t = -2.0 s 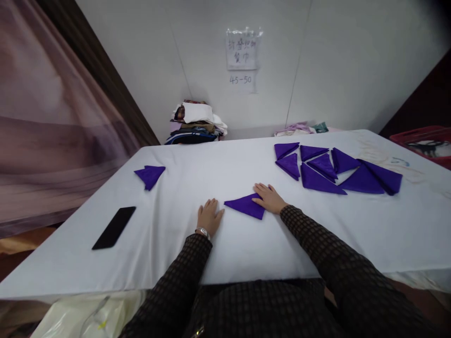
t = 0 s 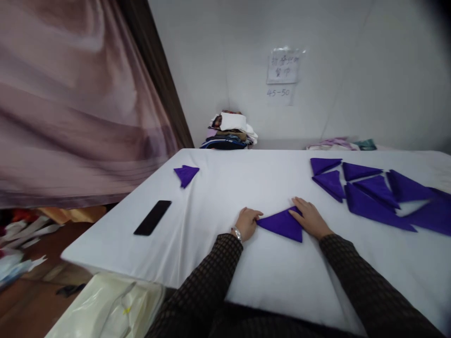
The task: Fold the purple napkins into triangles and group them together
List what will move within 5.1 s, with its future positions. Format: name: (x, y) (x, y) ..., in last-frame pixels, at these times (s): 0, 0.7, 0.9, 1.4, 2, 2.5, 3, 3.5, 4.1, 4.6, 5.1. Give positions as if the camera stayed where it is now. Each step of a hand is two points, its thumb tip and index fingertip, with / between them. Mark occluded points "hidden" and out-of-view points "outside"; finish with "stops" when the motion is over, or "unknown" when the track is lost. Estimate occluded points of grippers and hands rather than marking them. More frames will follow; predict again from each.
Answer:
purple napkin: (283, 224) (284, 221) (287, 220) (286, 216) (275, 209) (277, 212) (278, 212) (275, 211) (275, 212) (271, 214) (271, 213)
left hand: (252, 223)/(263, 217) (262, 218)/(265, 215) (282, 231)/(287, 220) (274, 224)/(286, 217) (269, 211)/(271, 205) (264, 211)/(269, 203) (265, 212)/(270, 206) (263, 215)/(274, 209) (263, 213)/(273, 209) (246, 222)/(247, 215) (248, 219)/(251, 217)
right hand: (291, 211)/(290, 200) (289, 208)/(294, 194) (289, 209)/(293, 195) (290, 207)/(292, 195) (296, 212)/(293, 205) (302, 220)/(300, 220) (303, 224)/(302, 224) (282, 216)/(282, 200) (278, 230)/(280, 210) (278, 231)/(278, 213) unknown

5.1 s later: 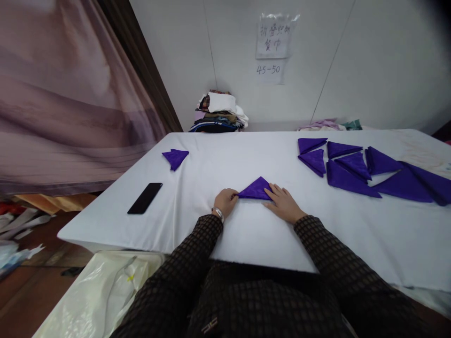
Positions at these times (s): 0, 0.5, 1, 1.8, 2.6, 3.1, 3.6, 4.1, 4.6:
left hand: (236, 196)/(238, 194) (236, 198)/(237, 197) (235, 197)/(238, 196) (234, 197)/(239, 198) (254, 196)/(252, 193) (264, 202)/(259, 187) (246, 197)/(239, 184) (266, 192)/(263, 181) unknown

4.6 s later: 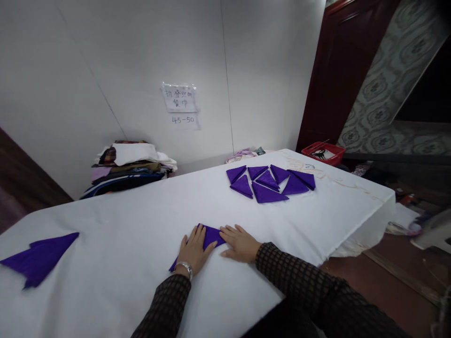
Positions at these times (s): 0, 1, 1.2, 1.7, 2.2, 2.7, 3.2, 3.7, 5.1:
purple napkin: (209, 238) (204, 242) (206, 239) (209, 241) (210, 240) (201, 244) (197, 245) (195, 248) (235, 216)
right hand: (221, 257)/(218, 233) (197, 263)/(198, 232) (208, 261)/(207, 234) (231, 260)/(226, 239) (239, 239)/(237, 225) (190, 251)/(192, 233) (193, 254)/(196, 234) (193, 255)/(196, 235) (246, 219)/(237, 208)

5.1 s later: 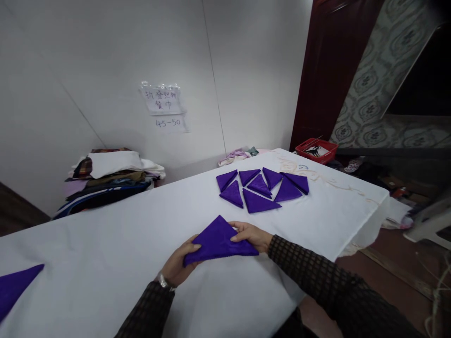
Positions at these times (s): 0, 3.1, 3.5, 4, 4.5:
purple napkin: (219, 240) (272, 167) stops
left hand: (202, 245)/(207, 234) (238, 235)/(240, 231) (239, 233)/(241, 230) (185, 272)/(190, 261) (46, 316)/(49, 316)
right hand: (233, 242)/(224, 227) (286, 167)/(285, 166) (262, 206)/(258, 205) (239, 264)/(231, 264) (185, 305)/(176, 288)

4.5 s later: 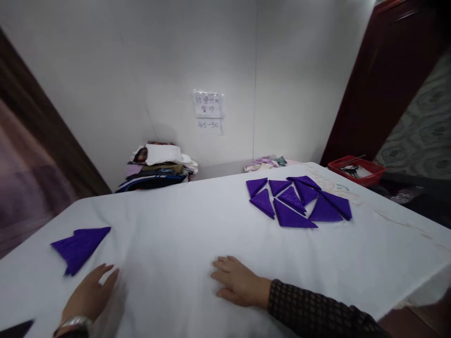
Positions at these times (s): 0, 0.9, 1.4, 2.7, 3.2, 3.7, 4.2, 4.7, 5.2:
purple napkin: (80, 248) (74, 247) hidden (218, 248) (219, 266) (201, 278) (213, 272) (219, 271) (209, 276)
left hand: (114, 268)/(114, 269) (93, 255)/(77, 269) unknown
right hand: (220, 297)/(212, 278) (224, 298)/(213, 284) (222, 281)/(218, 257) (229, 260)/(227, 248) (239, 259)/(239, 265) (245, 247)/(244, 240) (250, 246)/(253, 258) (255, 257)/(252, 252) (232, 279)/(226, 279)

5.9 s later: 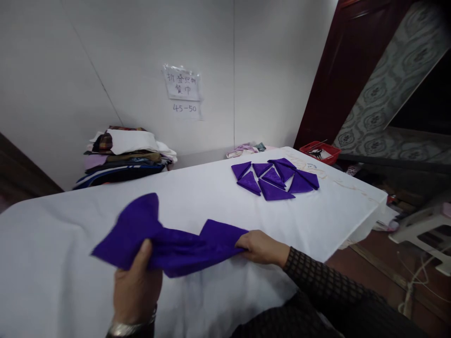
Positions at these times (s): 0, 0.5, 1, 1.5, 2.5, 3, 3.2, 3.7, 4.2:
purple napkin: (171, 246) (178, 214) (205, 232) (211, 241) (211, 242) (222, 250) (216, 248) (194, 171) (213, 246)
right hand: (242, 254)/(237, 255) (246, 203)/(242, 204) (265, 229)/(257, 230) (251, 218)/(246, 216) (241, 210)/(239, 212) (280, 277)/(273, 275) (259, 234)/(260, 236) (285, 153)/(279, 144) (283, 248)/(273, 246)

